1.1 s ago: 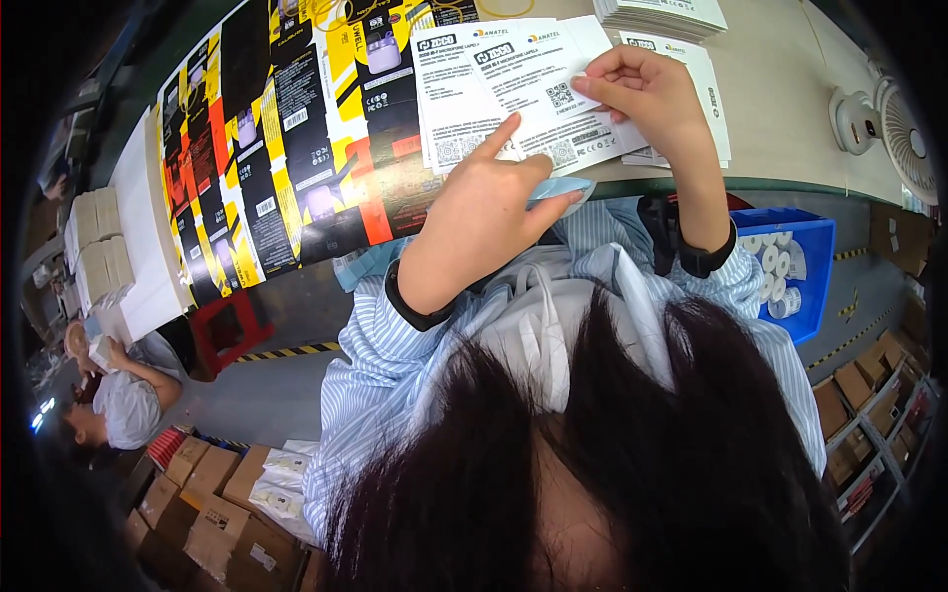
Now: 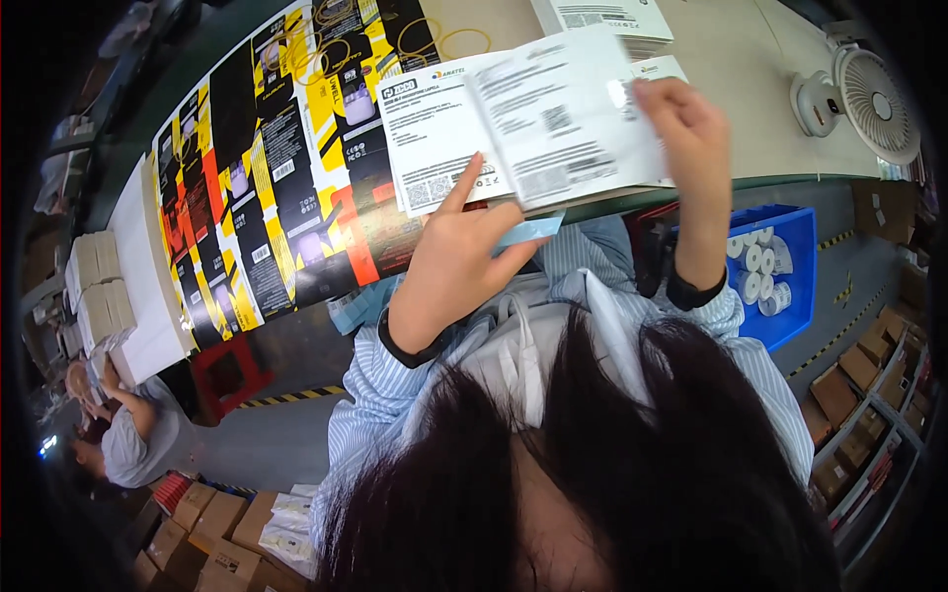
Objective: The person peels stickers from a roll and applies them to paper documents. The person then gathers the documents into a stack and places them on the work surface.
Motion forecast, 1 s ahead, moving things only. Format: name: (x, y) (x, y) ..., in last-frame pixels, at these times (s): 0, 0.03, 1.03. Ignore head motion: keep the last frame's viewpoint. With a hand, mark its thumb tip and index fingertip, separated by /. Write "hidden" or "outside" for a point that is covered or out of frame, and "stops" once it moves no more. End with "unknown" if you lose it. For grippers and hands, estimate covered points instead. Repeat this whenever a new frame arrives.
white printed paper document: (566, 118) (587, 109) (632, 131)
QR sticker strip with blue backing: (530, 229) (532, 232) (512, 218)
left hand: (537, 232)/(517, 226) (538, 234)/(519, 228) (521, 194)/(504, 160)
right hand: (624, 91)/(626, 96) (656, 90)/(650, 96) (539, 182)/(538, 171)

